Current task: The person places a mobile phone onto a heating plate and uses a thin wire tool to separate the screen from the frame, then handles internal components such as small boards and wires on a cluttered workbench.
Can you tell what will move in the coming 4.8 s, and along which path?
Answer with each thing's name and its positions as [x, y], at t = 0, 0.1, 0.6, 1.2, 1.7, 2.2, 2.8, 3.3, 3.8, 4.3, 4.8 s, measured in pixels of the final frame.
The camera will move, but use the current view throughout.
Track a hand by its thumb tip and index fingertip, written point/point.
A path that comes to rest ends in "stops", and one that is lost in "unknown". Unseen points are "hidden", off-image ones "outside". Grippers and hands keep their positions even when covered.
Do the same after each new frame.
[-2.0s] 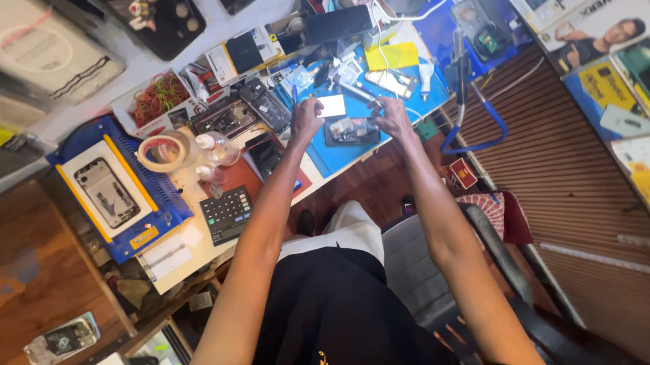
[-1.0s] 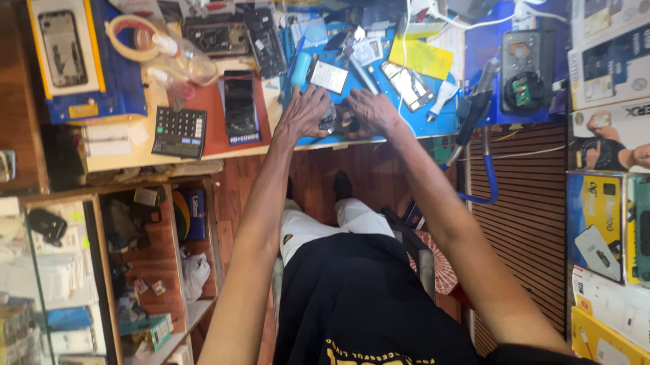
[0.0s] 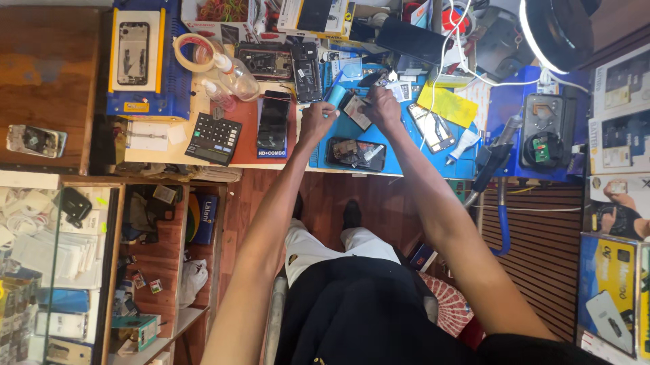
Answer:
flat phone battery: [359, 112] [365, 108] [336, 20] [326, 15] stops
small teal bottle: [335, 97] [335, 97] [335, 97] [335, 97] [356, 93] [348, 86] [308, 90] [294, 106] [295, 107] [302, 109] [312, 105]
grey metal rod tool: [397, 114] [397, 114] [397, 114] [397, 114] [397, 114] [415, 131] [349, 101] [310, 119] [317, 123] stops
thin blue brush: [336, 80] [336, 80] [336, 80] [336, 80] [336, 80] [336, 80] [336, 80] [326, 80] [318, 81] [334, 90] [334, 90]
left hand: [339, 111]/[332, 108] [339, 110]/[336, 112] [338, 112]/[331, 113] [334, 110]/[322, 91] [358, 104]/[350, 81] [353, 92]/[347, 80] [310, 99]/[310, 86] [295, 113]/[296, 101] [298, 112]/[300, 103] [304, 111]/[308, 102] [338, 67]/[332, 63]
right hand: [358, 112]/[370, 97] [364, 107]/[383, 88] [334, 16]/[360, 4] [337, 11]/[346, 5] [400, 104]/[408, 92] [386, 111]/[393, 93] [347, 102]/[352, 102] [303, 123]/[316, 119] [318, 105]/[327, 101] [346, 106]/[357, 104] [373, 88]/[381, 93]

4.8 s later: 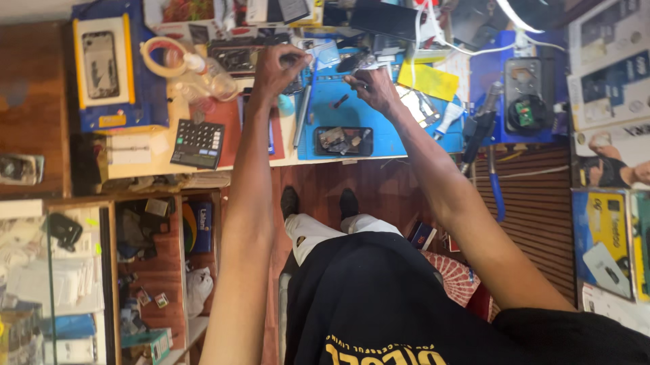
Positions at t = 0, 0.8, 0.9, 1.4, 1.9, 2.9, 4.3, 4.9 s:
yellow sheet: [428, 80] [427, 75] [416, 72] [377, 66] [374, 62] [319, 63] [324, 58] [324, 58]
silver phone chassis: [417, 105] [417, 105] [417, 105] [388, 99] [384, 102] [422, 94] [437, 28] [427, 26]
left hand: [311, 61]/[304, 58] [409, 78]/[406, 71] [399, 73]/[394, 66] [357, 79]/[363, 70] [357, 75]/[349, 71] [320, 77]/[290, 80] [389, 68]/[386, 68] [393, 87]/[388, 84]
right hand: [350, 78]/[359, 82] [442, 87]/[443, 80] [433, 94]/[438, 84] [403, 110]/[414, 88] [402, 117]/[404, 91] [436, 98]/[444, 96] [441, 48]/[460, 55] [451, 94]/[451, 98]

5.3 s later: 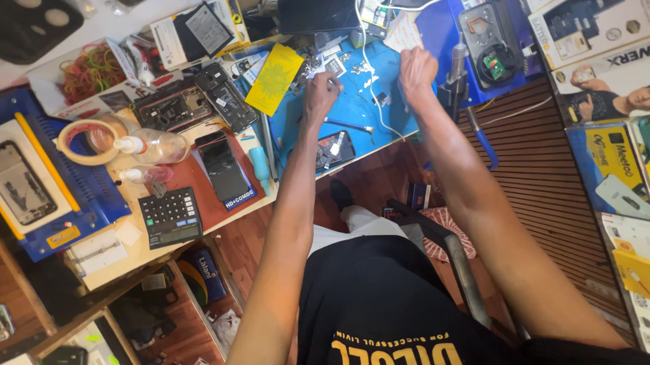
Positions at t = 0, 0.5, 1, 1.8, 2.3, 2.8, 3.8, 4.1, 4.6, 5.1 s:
yellow sheet: [275, 79] [275, 79] [251, 81] [252, 90] [257, 83] [257, 84] [251, 88] stops
bunch of flex cables and small parts: [304, 71] [304, 71] [304, 71] [281, 61] [217, 78] [228, 81] [238, 90] stops
small clear plastic packet: [317, 78] [317, 78] [320, 77] [324, 78] [327, 79] [326, 76] [288, 71] stops
left hand: [341, 88]/[338, 85] [336, 122]/[337, 114] [278, 97]/[281, 80] [243, 80]/[273, 80] [222, 76]/[214, 87] [263, 97]/[238, 74] [354, 110]/[356, 99] [360, 102]/[361, 86] [352, 74]/[356, 78] [344, 105]/[341, 94]
right hand: [410, 55]/[411, 61] [373, 65]/[372, 62] [314, 85]/[317, 57] [283, 67]/[286, 49] [332, 89]/[340, 70] [336, 90]/[352, 71] [386, 79]/[384, 66] [396, 83]/[392, 78] [392, 66]/[387, 50] [381, 84]/[371, 71]

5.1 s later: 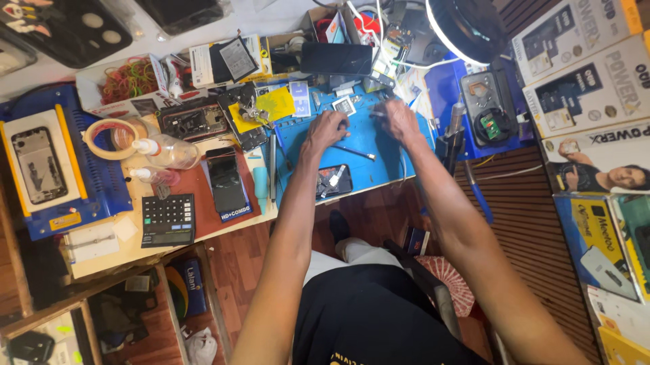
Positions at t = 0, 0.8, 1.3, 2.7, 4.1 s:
thin dark screwdriver: [354, 152] [342, 153] [343, 151] [346, 131] hidden
left hand: [348, 136]/[347, 126] [318, 162]/[317, 155] [303, 148]/[308, 151] [320, 138]/[317, 132] [305, 128]/[304, 127]
right hand: [385, 123]/[377, 110] [347, 174]/[341, 165] [357, 166]/[348, 154] [359, 134]/[359, 123] [349, 106]/[352, 106]

